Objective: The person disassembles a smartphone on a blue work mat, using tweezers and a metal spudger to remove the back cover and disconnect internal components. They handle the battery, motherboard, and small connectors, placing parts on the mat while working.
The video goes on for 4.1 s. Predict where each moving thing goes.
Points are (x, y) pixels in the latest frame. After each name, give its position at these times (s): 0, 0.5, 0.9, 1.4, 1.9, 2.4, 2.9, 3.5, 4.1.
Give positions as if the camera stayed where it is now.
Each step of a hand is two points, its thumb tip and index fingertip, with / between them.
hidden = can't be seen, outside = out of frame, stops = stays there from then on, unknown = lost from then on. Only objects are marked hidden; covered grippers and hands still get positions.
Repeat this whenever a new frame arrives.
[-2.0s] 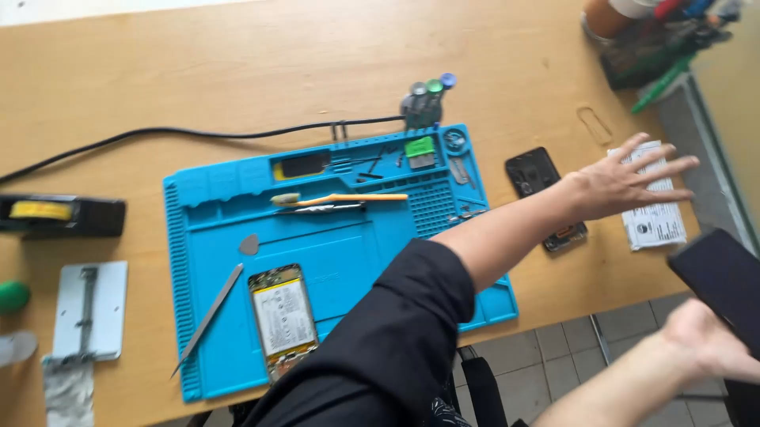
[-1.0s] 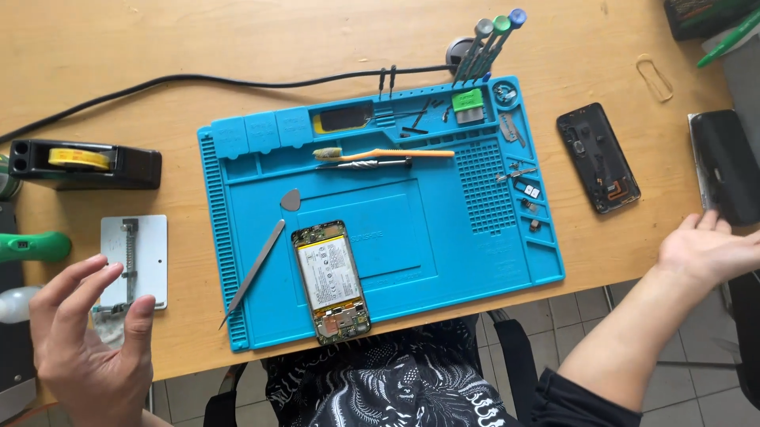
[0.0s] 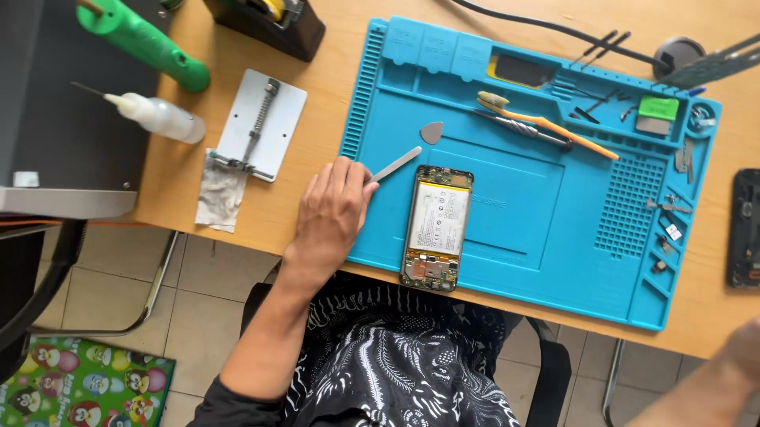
opened phone with exposed battery: (436, 229) (436, 229) (436, 229) (439, 238) (476, 208) (517, 238) (505, 234) (501, 235) (507, 237)
metal tweezers: (386, 170) (522, 272) (535, 198) (513, 209) (507, 210) (530, 216) stops
left hand: (376, 187)/(364, 185) (493, 277)/(488, 263) (434, 232)/(429, 158) (443, 249)/(436, 181) (471, 221)/(460, 150) (499, 247)/(504, 187) (496, 230)/(515, 180) (489, 221)/(515, 190) (494, 220)/(511, 211)

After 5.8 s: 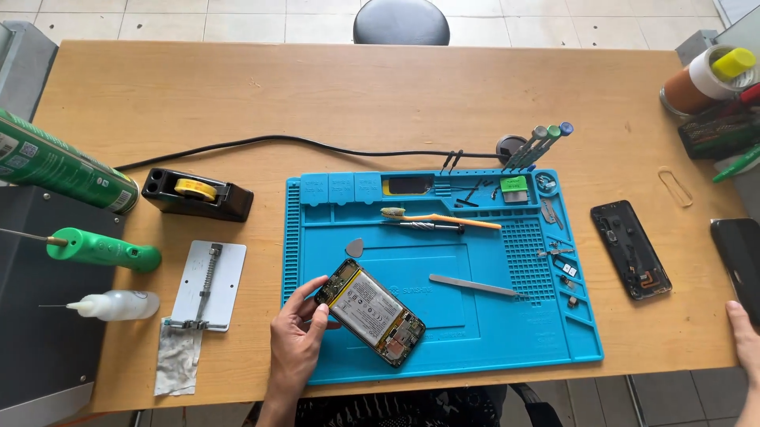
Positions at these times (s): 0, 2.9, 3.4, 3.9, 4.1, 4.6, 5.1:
black smartphone in a case: (739, 270) hidden hidden hidden (556, 422) (587, 393) (648, 369)
left hand: (326, 304)/(325, 275) (325, 302)/(326, 276) (326, 300)/(325, 273) (340, 292)/(332, 272) (341, 294)/(331, 275) (562, 361)/(577, 331) (613, 366)/(625, 359)

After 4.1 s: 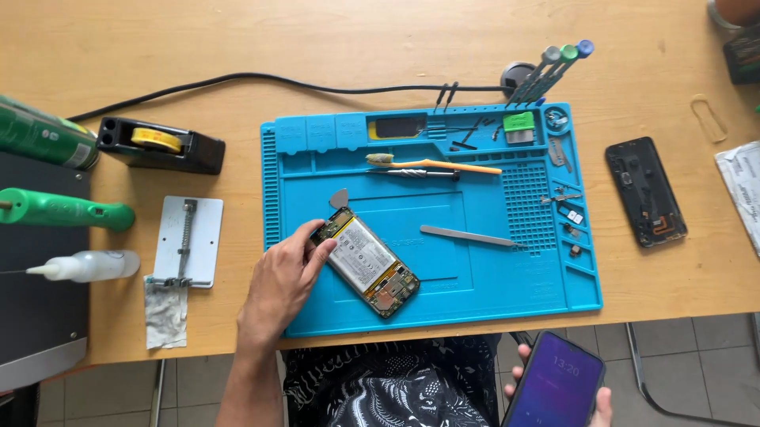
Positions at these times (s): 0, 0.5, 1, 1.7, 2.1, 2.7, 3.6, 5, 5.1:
black smartphone in a case: (555, 385) (605, 359) (665, 341) (700, 340) (704, 342) (708, 345) (715, 349) stops
left hand: (332, 244)/(321, 224) (566, 310)/(586, 279) (620, 314)/(635, 307) (610, 332)/(643, 327) (608, 358)/(642, 361) (608, 361)/(645, 362) (616, 375)/(656, 369) (617, 376)/(648, 374) (619, 376)/(648, 374)
right hand: (610, 385)/(556, 344) (649, 374)/(607, 316) (730, 377)/(664, 291) outside/(708, 288) outside/(717, 291) outside/(722, 293) outside/(729, 298) outside/(728, 300) outside/(729, 299)

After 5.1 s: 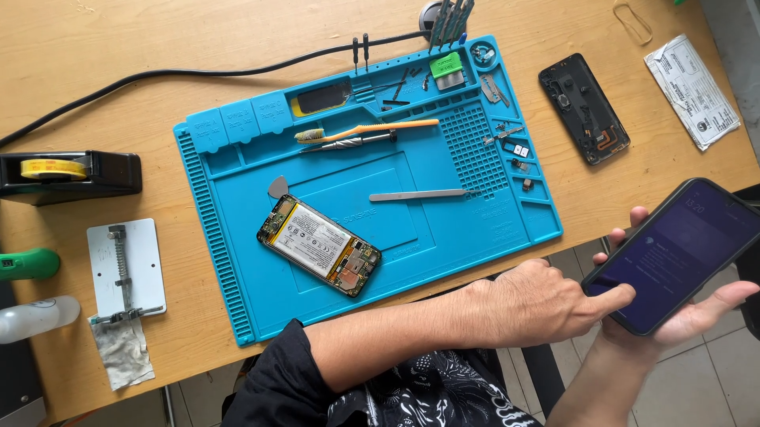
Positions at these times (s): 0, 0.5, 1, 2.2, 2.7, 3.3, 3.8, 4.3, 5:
opened phone with exposed battery: (318, 246) (318, 246) (318, 246) (318, 246) (318, 246) (318, 246) (309, 254) (345, 258) (353, 256)
black smartphone in a case: (673, 256) (673, 255) (673, 255) (707, 111) hidden hidden hidden hidden hidden
left hand: (589, 301)/(614, 293) (590, 304)/(615, 293) (593, 319)/(609, 295) (224, 286)/(187, 259) (230, 283)/(199, 256) (232, 277)/(214, 251) (289, 291)/(271, 225) (361, 288)/(317, 238) (369, 286)/(339, 237)
right hand: (750, 291)/(675, 203) (748, 289)/(675, 204) (750, 290)/(677, 204) (756, 136)/(740, 108) unknown

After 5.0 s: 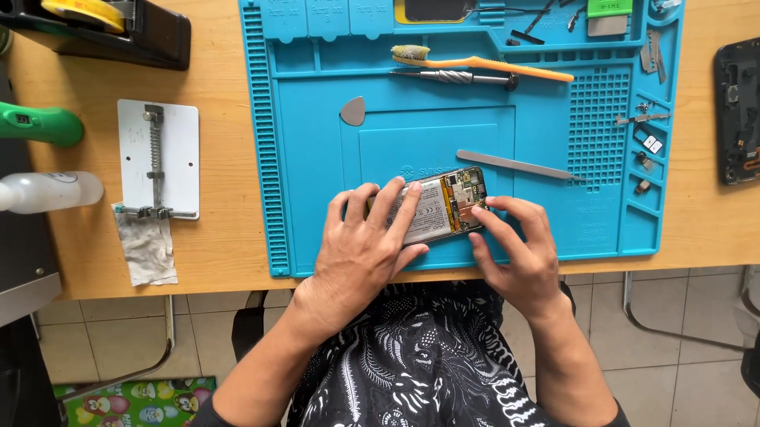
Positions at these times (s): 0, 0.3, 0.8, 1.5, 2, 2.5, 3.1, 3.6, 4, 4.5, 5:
opened phone with exposed battery: (422, 211) (426, 207) (468, 242) (488, 265) (505, 314) (510, 339) (513, 363) (513, 356) (480, 250) (400, 200) (436, 225)
left hand: (428, 248)/(415, 186) (425, 247)/(418, 179) (439, 283)/(432, 222) (464, 274)/(460, 269) (465, 299)/(462, 293) (471, 321)/(470, 307) (476, 335)/(472, 323) (474, 332)/(471, 321) (446, 261)/(436, 267) (374, 185)/(372, 189) (390, 237)/(343, 187)
right hand: (476, 231)/(476, 210) (513, 231)/(556, 190) (474, 264)/(481, 238) (475, 289)/(483, 253) (486, 300)/(496, 294) (477, 317)/(501, 313) (499, 339)/(505, 331) (496, 339)/(502, 328) (494, 274)/(484, 227) (444, 266)/(440, 192) (491, 230)/(519, 161)

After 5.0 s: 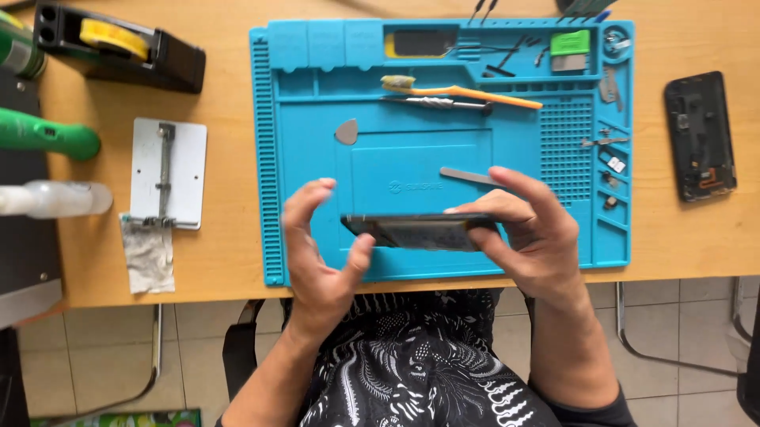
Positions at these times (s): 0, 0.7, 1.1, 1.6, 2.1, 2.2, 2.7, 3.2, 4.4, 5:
opened phone with exposed battery: (422, 231) (423, 238) (443, 235) (446, 243) (444, 244) (444, 244) (451, 242) (451, 241) (456, 250) (456, 249)
left hand: (377, 237)/(336, 191) (417, 246)/(412, 227) (423, 242)/(418, 218) (423, 244)/(424, 232) (423, 241)/(424, 230) (423, 240)/(425, 230) (426, 242)/(425, 229) (422, 240)/(424, 230) (426, 246)/(430, 238) (429, 244)/(431, 236)
right hand: (469, 232)/(490, 169) (427, 242)/(418, 224) (434, 232)/(439, 217) (432, 243)/(446, 228) (426, 241)/(449, 227) (425, 241)/(449, 228) (441, 231)/(452, 228) (444, 234)/(455, 229) (430, 237)/(455, 235) (431, 241)/(457, 235)

